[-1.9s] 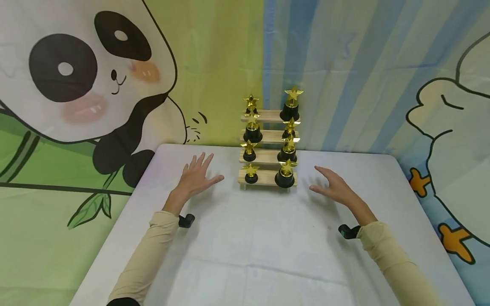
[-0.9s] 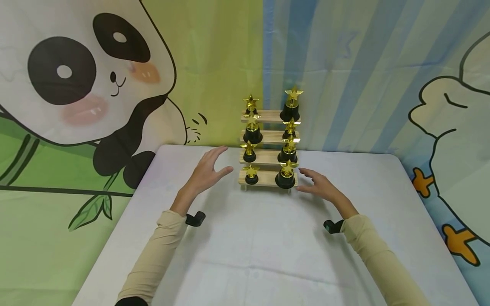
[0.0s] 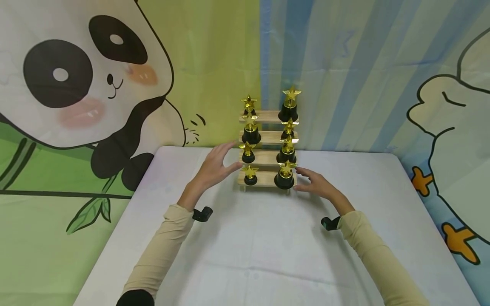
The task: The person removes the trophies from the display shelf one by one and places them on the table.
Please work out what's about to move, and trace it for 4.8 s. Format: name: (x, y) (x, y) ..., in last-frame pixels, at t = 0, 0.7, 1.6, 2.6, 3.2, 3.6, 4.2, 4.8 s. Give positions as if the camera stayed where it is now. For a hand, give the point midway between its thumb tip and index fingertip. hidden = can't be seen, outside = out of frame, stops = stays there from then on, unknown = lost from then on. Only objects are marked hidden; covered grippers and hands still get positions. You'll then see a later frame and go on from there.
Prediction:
small gold star trophy: (249, 107) (249, 107) (249, 107) (250, 109) (250, 108) (243, 104) (220, 97) (220, 131)
left hand: (239, 153) (244, 126) (244, 87) (249, 98) (249, 98) (239, 91) (212, 84) (211, 119)

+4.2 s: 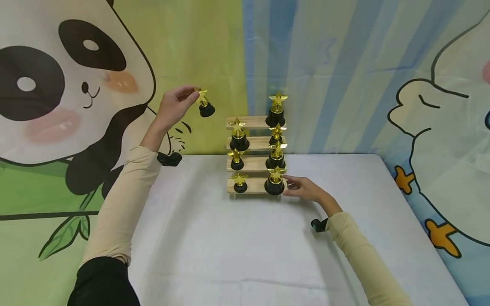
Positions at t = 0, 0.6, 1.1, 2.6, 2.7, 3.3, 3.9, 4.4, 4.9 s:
small gold star trophy: (205, 105) (207, 141) (239, 179) (283, 219) stops
left hand: (197, 91) (197, 128) (234, 166) (287, 212) (287, 213) (289, 218) (285, 219) (285, 220) (270, 218)

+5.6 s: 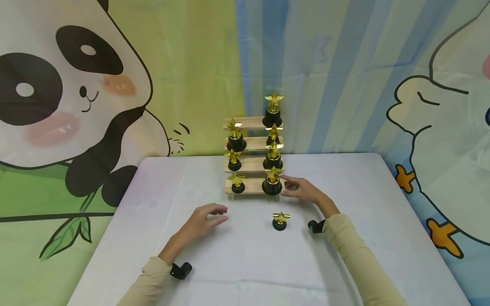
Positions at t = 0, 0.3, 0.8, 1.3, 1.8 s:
left hand: (224, 215) (201, 188) (190, 144) (215, 109) (250, 89)

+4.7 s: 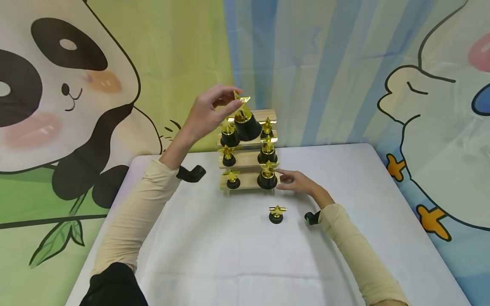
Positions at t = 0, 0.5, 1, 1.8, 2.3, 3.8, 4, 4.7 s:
large gold star trophy: (245, 119) (239, 164) (245, 192) (250, 211) (253, 214) stops
left hand: (239, 99) (233, 149) (239, 177) (249, 203) (254, 206) (253, 210) (245, 211) (210, 202)

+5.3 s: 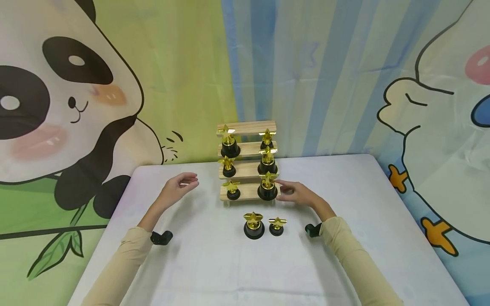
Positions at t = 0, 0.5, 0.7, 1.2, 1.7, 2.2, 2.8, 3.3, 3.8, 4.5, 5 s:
large gold star trophy: (229, 144) (229, 144) (229, 144) (229, 144) (229, 144) (228, 144) (204, 142) (193, 177) (215, 214) (222, 225) (222, 226)
left hand: (195, 180) (193, 151) (198, 138) (223, 124) (225, 127) (224, 127) (194, 126) (185, 163) (212, 205) (219, 216) (218, 218)

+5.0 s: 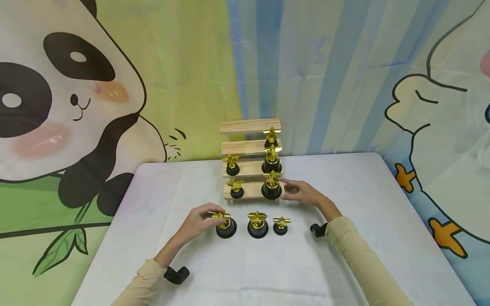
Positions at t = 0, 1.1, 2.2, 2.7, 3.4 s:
left hand: (221, 217) (221, 217) (178, 166) (205, 130) (266, 122)

